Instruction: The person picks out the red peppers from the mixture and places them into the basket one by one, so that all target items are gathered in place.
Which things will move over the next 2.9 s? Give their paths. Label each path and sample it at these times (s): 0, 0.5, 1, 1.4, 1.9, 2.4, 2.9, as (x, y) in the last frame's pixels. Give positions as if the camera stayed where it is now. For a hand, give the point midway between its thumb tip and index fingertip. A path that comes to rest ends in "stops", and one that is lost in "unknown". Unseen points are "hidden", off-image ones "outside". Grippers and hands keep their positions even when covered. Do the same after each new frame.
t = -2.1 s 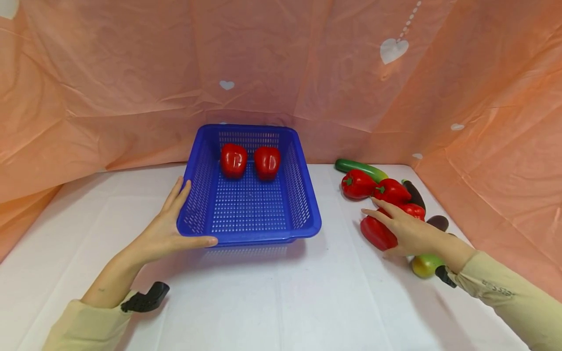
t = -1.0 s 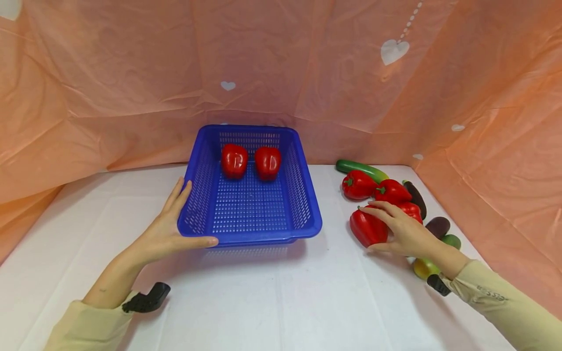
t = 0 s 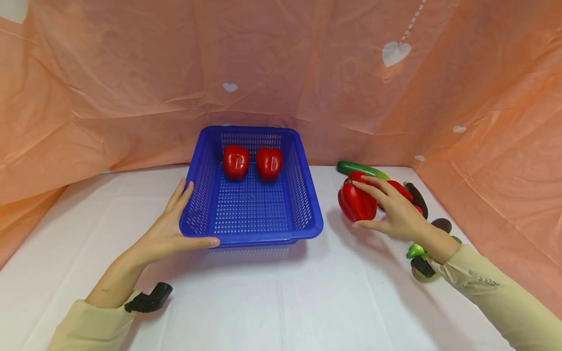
red bell pepper: (357, 202) (349, 184) (338, 175) (325, 170) (302, 168) (282, 169) (261, 174)
right hand: (352, 205) (346, 189) (336, 178) (321, 173) (295, 170) (274, 171) (252, 176)

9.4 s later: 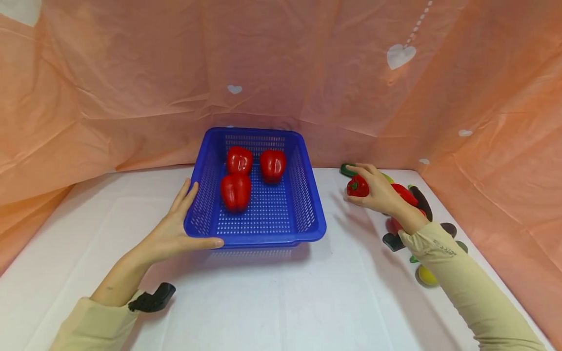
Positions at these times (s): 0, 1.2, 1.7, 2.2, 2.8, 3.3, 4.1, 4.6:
red bell pepper: (358, 187) (357, 193) (352, 201) (349, 202) (346, 197) (344, 187) (334, 161) (319, 153)
right hand: (344, 183) (353, 193) (351, 202) (345, 203) (341, 199) (341, 189) (330, 162) (315, 155)

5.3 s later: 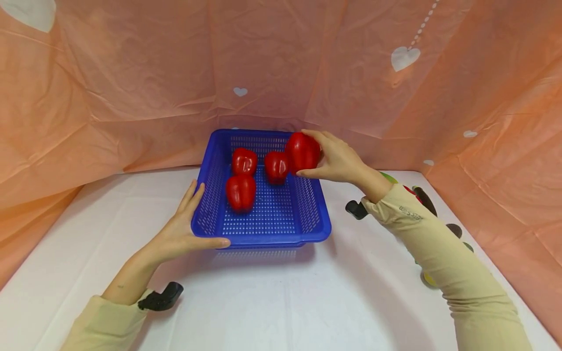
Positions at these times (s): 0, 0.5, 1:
red bell pepper: (303, 153) (289, 154) (280, 167)
right hand: (297, 153) (282, 153) (274, 163)

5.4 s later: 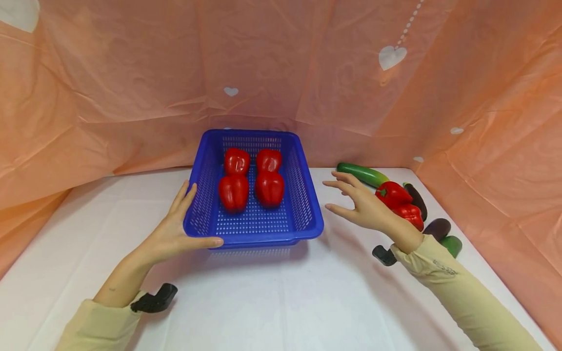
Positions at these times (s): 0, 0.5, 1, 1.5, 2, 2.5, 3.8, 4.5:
red bell pepper: (409, 216) (409, 216) (409, 216) (409, 216) (409, 216) (403, 218) (396, 222) (389, 225)
right hand: (323, 195) (339, 201) (352, 207) (369, 211) (386, 210) (398, 204) (388, 216) (378, 227)

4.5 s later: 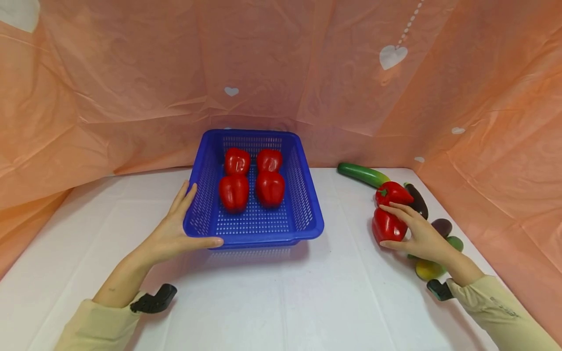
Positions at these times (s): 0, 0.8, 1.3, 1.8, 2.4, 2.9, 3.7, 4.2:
red bell pepper: (389, 225) (378, 217) (361, 206) (348, 194) (338, 180) (327, 169) (300, 167) (281, 171)
right hand: (379, 228) (368, 222) (353, 210) (341, 199) (331, 185) (319, 174) (289, 170) (271, 175)

